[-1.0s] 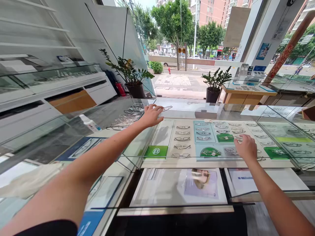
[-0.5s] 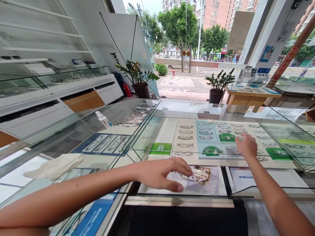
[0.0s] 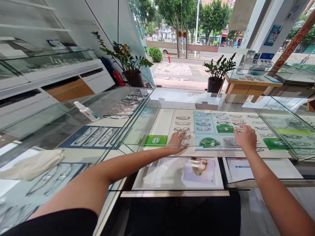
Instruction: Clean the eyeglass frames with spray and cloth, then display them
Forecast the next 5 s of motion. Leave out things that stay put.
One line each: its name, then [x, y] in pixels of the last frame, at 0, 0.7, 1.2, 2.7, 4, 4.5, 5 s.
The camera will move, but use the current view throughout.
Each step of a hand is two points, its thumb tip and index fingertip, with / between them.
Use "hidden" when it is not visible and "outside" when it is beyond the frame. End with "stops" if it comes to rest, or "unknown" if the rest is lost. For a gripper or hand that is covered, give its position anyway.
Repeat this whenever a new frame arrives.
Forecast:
thin metal-frame eyeglasses: [184, 136] [183, 114] [184, 114] [183, 112] stops
black round-frame eyeglasses: [135, 96] [135, 96] [135, 96] [135, 96] [140, 93] [121, 90] [145, 169]
left hand: [187, 144]/[187, 135] [188, 118]/[185, 117] [189, 117]/[186, 118] [145, 125]/[142, 128] [137, 118]/[138, 130] [140, 120]/[138, 124] [137, 119]/[134, 121]
right hand: [235, 128]/[238, 126] [240, 133]/[242, 130] [242, 135]/[245, 131] [219, 111]/[220, 112] [146, 92]/[149, 93] [140, 95]/[141, 98] [157, 168]/[156, 170]

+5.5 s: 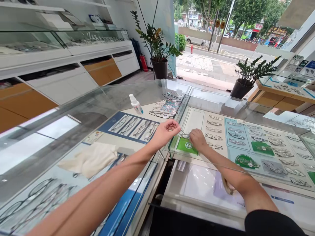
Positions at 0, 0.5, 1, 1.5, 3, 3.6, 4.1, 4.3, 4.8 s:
black round-frame eyeglasses: [186, 135] [194, 115] [192, 114] [193, 114] stops
dark narrow-frame eyeglasses: [172, 97] [172, 97] [172, 97] [172, 97] [172, 97] [174, 96] [179, 94] [184, 92] [198, 194]
left hand: [182, 128]/[178, 129] [178, 133]/[173, 136] [179, 133]/[173, 137] [181, 132]/[176, 134] [187, 132]/[185, 132] [187, 132]/[186, 133] [187, 131]/[185, 132] [186, 130]/[184, 130] [185, 126]/[183, 126]
right hand: [191, 136]/[189, 137] [197, 117]/[195, 119] [196, 117]/[194, 117] [195, 118]/[194, 117] [176, 94]/[178, 96] [179, 95]/[179, 93] [183, 94]/[183, 95] [187, 92]/[187, 96] [204, 189]/[209, 195]

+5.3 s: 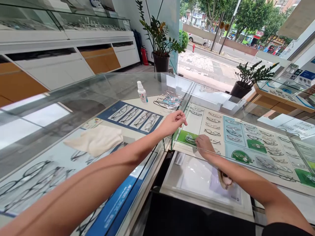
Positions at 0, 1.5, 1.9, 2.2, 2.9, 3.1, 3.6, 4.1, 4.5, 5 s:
dark narrow-frame eyeglasses: [194, 140] [194, 119] [193, 119] [193, 120] [193, 120] [193, 120] [194, 120] [193, 120] [194, 118] [195, 115]
right hand: [196, 141]/[194, 144] [194, 121]/[193, 123] [193, 121]/[192, 122] [192, 122]/[193, 121] [193, 122]/[192, 123] [193, 123]/[192, 123] [194, 122]/[193, 123] [192, 122]/[193, 119] unknown

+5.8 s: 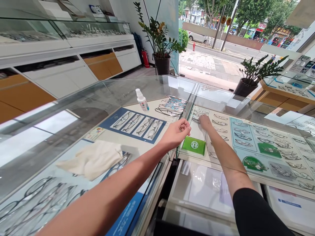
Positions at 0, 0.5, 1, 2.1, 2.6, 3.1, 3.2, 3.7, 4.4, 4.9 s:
thin pinkish-frame eyeglasses: [172, 106] [172, 106] [172, 106] [172, 106] [176, 103] [184, 96] [194, 109] [190, 169] [196, 126] [197, 126]
left hand: [191, 128]/[188, 130] [191, 128]/[189, 130] [191, 128]/[188, 130] [191, 132]/[186, 130] [183, 135]/[177, 133] [180, 132]/[174, 131] [178, 131]/[176, 130] [176, 128]/[177, 129] [178, 130]/[179, 131] [178, 129]/[181, 131]
right hand: [196, 122]/[197, 118] [198, 122]/[198, 121] [199, 122]/[198, 123] [181, 106]/[185, 111] [178, 101]/[179, 99] [192, 102]/[191, 104] [201, 116]/[200, 118] [197, 171]/[197, 173] [198, 128]/[197, 130] [197, 130]/[197, 130]

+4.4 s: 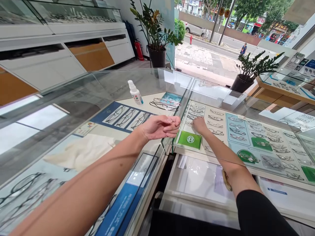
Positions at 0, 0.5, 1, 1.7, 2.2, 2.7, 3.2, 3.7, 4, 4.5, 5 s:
thin rose-gold eyeglasses: [164, 103] [164, 103] [164, 103] [164, 103] [164, 103] [167, 100] [173, 83] [188, 165] [193, 134] [193, 129] [192, 131]
left hand: [173, 123]/[175, 125] [174, 123]/[176, 125] [175, 122]/[177, 124] [175, 123]/[177, 124] [176, 129]/[171, 127] [182, 126]/[172, 128] [184, 123]/[175, 127] [182, 120]/[174, 122] stops
right hand: [194, 124]/[193, 125] [193, 125]/[193, 126] [193, 126]/[193, 124] [192, 127]/[192, 128] [184, 201]/[201, 202] [170, 100]/[172, 106] [186, 99]/[177, 94] [195, 171]/[190, 160] [195, 135]/[193, 132] [192, 129]/[191, 131] [191, 133]/[191, 134]

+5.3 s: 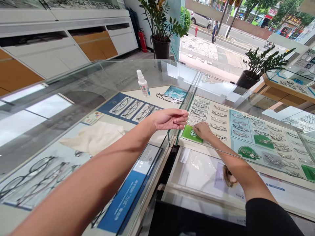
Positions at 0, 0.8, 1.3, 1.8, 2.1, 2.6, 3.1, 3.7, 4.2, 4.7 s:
thin black-frame eyeglasses: [168, 98] [168, 98] [168, 98] [168, 97] [168, 95] [200, 161] [194, 140] [192, 133] stops
left hand: [188, 113]/[179, 115] [187, 115]/[178, 116] [184, 122]/[179, 119] [185, 123]/[177, 121] [189, 120]/[181, 120] [189, 115]/[183, 117] [189, 113]/[183, 115] [188, 114]/[183, 115] [184, 111]/[181, 111] [175, 108]/[177, 109]
right hand: [193, 127]/[193, 129] [195, 129]/[195, 130] [182, 195]/[198, 192] [165, 88]/[173, 102] [162, 90]/[175, 104] [216, 172]/[197, 159] [193, 144]/[194, 142] [192, 143]/[192, 138] [214, 189]/[209, 184] [243, 198]/[242, 184]

